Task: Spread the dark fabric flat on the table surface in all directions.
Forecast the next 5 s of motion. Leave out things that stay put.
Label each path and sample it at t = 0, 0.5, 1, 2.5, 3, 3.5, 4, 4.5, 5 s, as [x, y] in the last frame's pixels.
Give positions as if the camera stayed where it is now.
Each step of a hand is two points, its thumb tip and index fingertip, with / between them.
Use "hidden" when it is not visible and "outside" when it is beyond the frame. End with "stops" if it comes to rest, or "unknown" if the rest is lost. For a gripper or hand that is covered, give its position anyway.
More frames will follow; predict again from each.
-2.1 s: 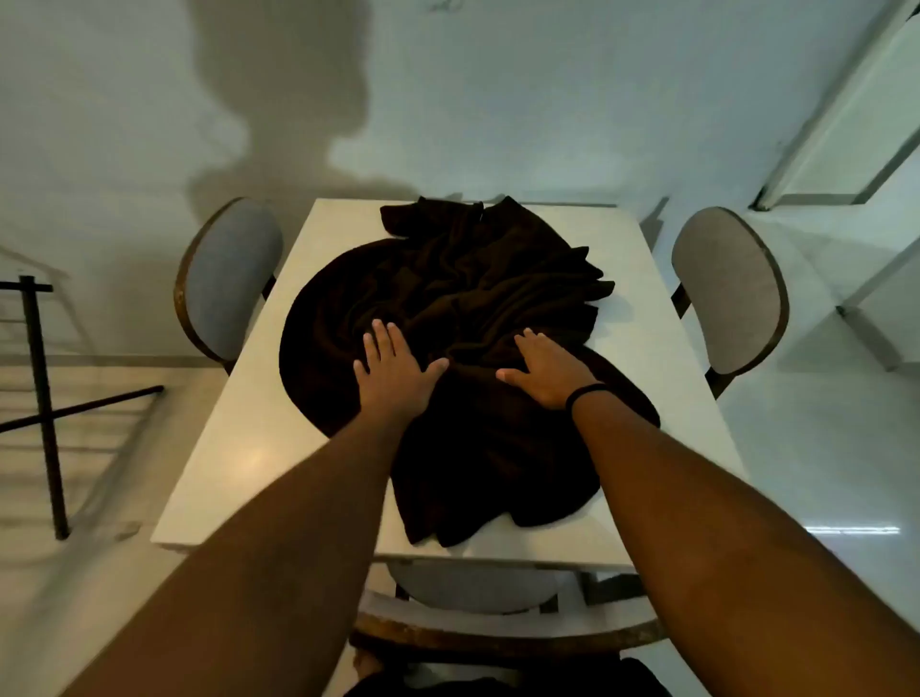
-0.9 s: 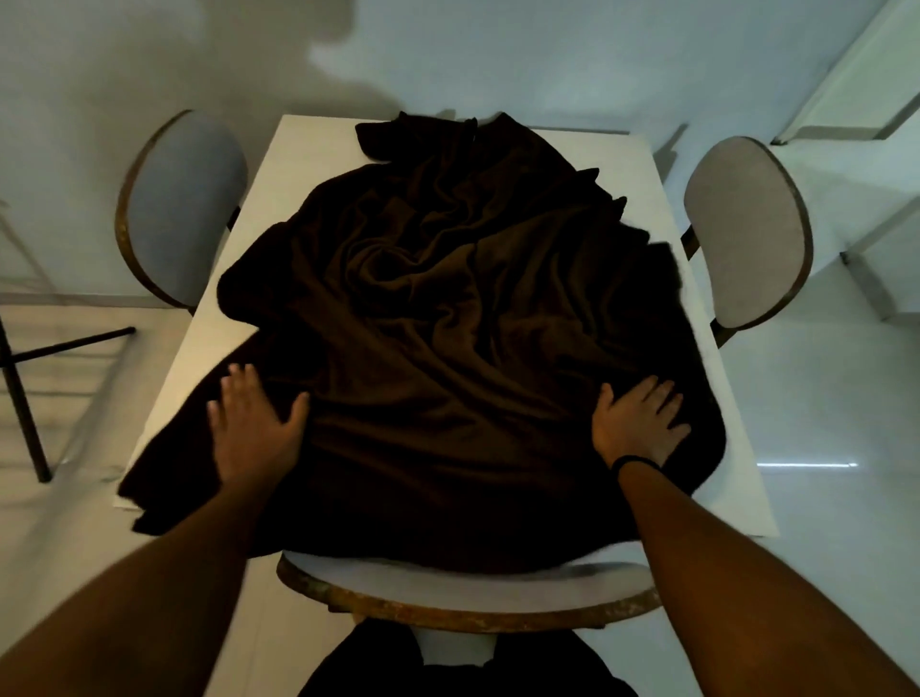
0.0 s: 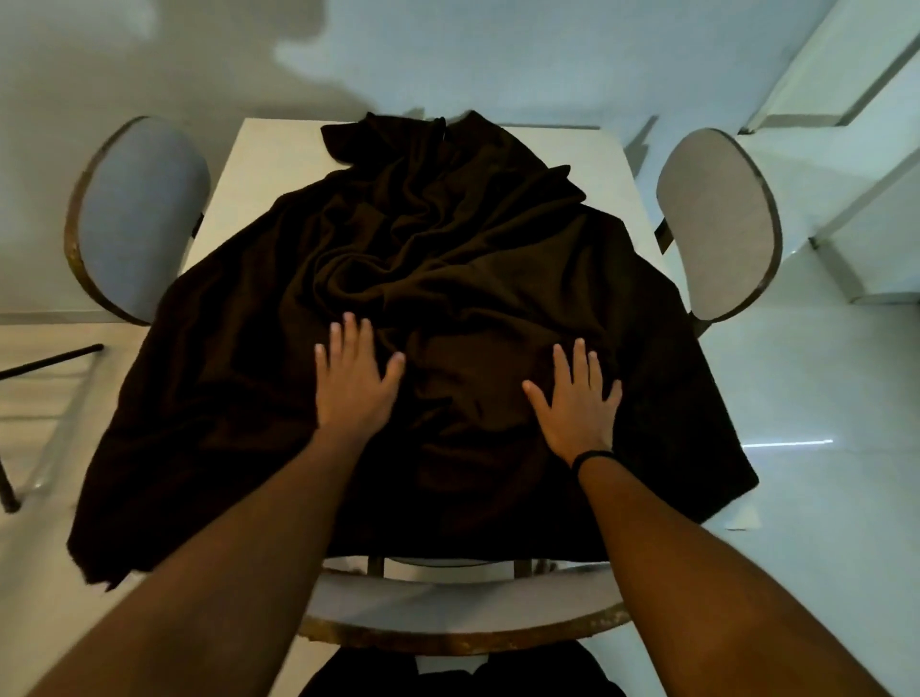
dark brown fabric: [434, 352] [441, 343] [439, 346] [436, 268] [434, 265] [451, 256] [460, 256] [462, 254] [444, 246]
left hand: [398, 363]/[361, 327] [465, 358]/[427, 327] [422, 272]/[400, 253] [383, 183]/[356, 163] [373, 193]/[338, 158] [417, 150]/[388, 139] [443, 161]/[417, 137] [469, 166]/[454, 140] [352, 128]/[333, 124]
right hand: [535, 385]/[568, 351] [560, 363]/[590, 332] [542, 307]/[562, 291] [506, 198]/[511, 163] [516, 190]/[538, 155] [521, 175]/[546, 156] [546, 169]/[574, 154] [509, 160]/[524, 136] [450, 144]/[455, 127]

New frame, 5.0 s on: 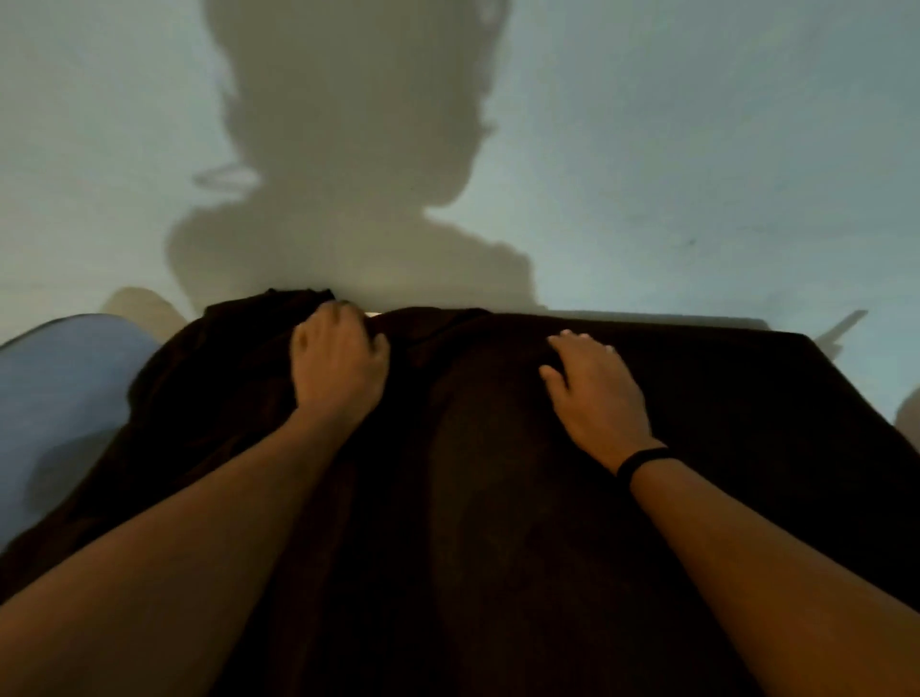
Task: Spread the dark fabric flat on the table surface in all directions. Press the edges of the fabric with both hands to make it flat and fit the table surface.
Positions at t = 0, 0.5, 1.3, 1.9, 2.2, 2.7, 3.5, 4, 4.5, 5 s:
dark brown fabric: [510, 553] [471, 533] [483, 525] [449, 504] [457, 504] [462, 497] [460, 493] [467, 512] [531, 520] [547, 525]
left hand: [369, 338]/[343, 329] [261, 387]/[210, 352] [289, 348]/[266, 320] [271, 354]/[262, 329] [265, 330]/[232, 314] [288, 317]/[264, 296] [248, 314]/[213, 300] [389, 362]/[371, 330] [638, 395]/[593, 342] [744, 430]/[722, 375]
right hand: [530, 368]/[537, 336] [421, 387]/[437, 345] [439, 354]/[460, 322] [404, 373]/[422, 327] [399, 370]/[419, 324] [385, 360]/[398, 316] [367, 351]/[385, 306] [559, 347]/[588, 319] [731, 378]/[782, 356] [816, 451]/[850, 417]

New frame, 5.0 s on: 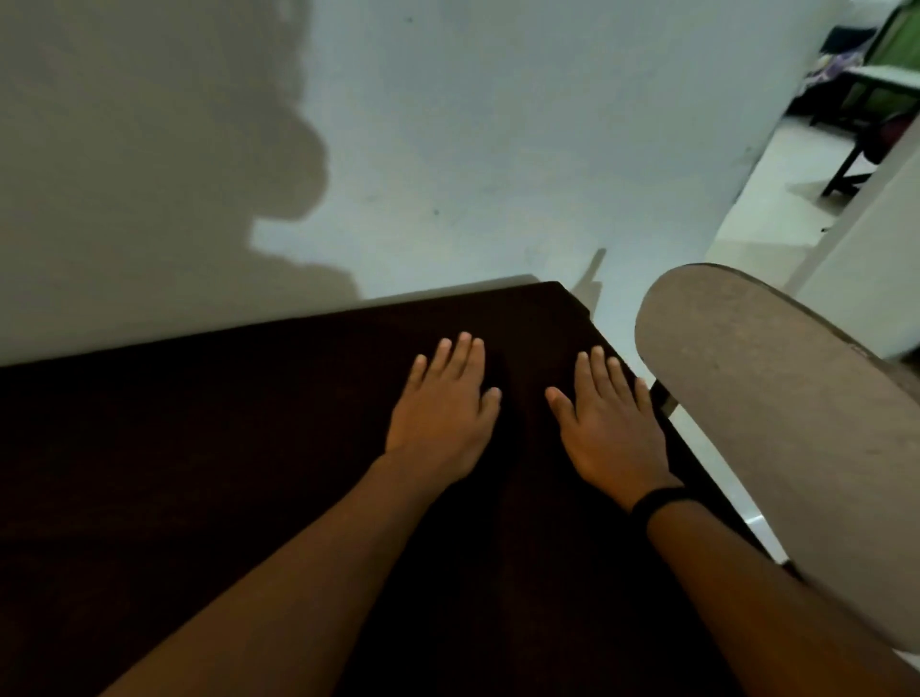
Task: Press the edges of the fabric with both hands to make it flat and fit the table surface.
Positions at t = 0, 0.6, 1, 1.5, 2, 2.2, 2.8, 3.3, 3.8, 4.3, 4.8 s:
dark brown fabric: [331, 539] [352, 658] outside outside outside outside outside outside outside hidden outside
left hand: [496, 385]/[476, 336] [605, 477]/[578, 415] [666, 579]/[626, 495] outside outside unknown
right hand: [557, 386]/[584, 347] [636, 496]/[649, 438] [749, 653]/[753, 567] outside outside unknown

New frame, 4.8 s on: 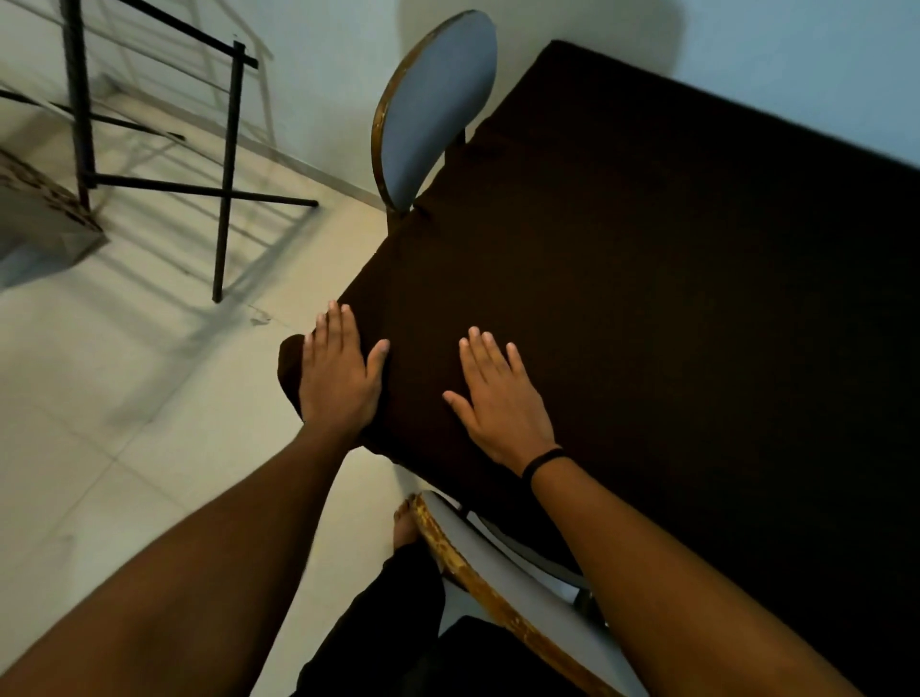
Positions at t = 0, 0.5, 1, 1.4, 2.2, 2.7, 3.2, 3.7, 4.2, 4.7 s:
dark brown fabric: [654, 316] [650, 314] [652, 304] [630, 283] [662, 231] [680, 250] [678, 288] [691, 320] [714, 328] [690, 323]
left hand: [377, 341]/[339, 307] [392, 332]/[362, 295] [430, 308]/[400, 267] [477, 253]/[458, 224] [543, 156]/[514, 116] [565, 190]/[537, 149] [595, 283]/[590, 234] [663, 369]/[642, 306] [776, 532]/[771, 449] [574, 395]/[551, 332]
right hand: [447, 392]/[463, 340] [440, 379]/[455, 330] [473, 334]/[492, 291] [511, 263]/[526, 234] [570, 172]/[603, 141] [613, 219]/[645, 192] [738, 340]/[778, 315] [783, 459]/[832, 434] [905, 619]/outside [707, 467]/[750, 436]

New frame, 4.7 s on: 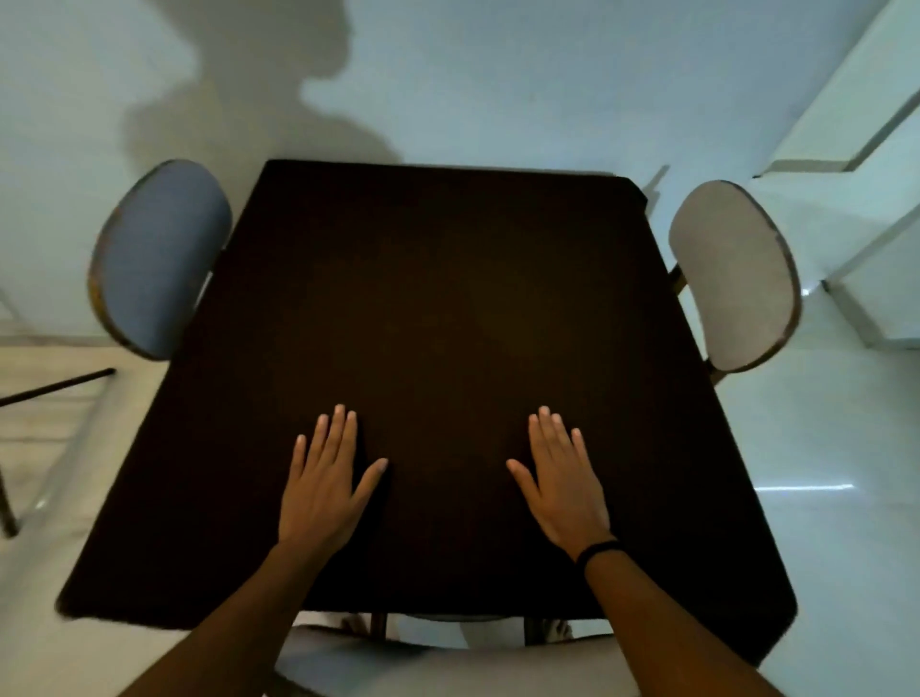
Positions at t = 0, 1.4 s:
left hand: [378, 459]/[342, 411] [452, 464]/[421, 407]
right hand: [513, 459]/[535, 415] [471, 460]/[494, 412]

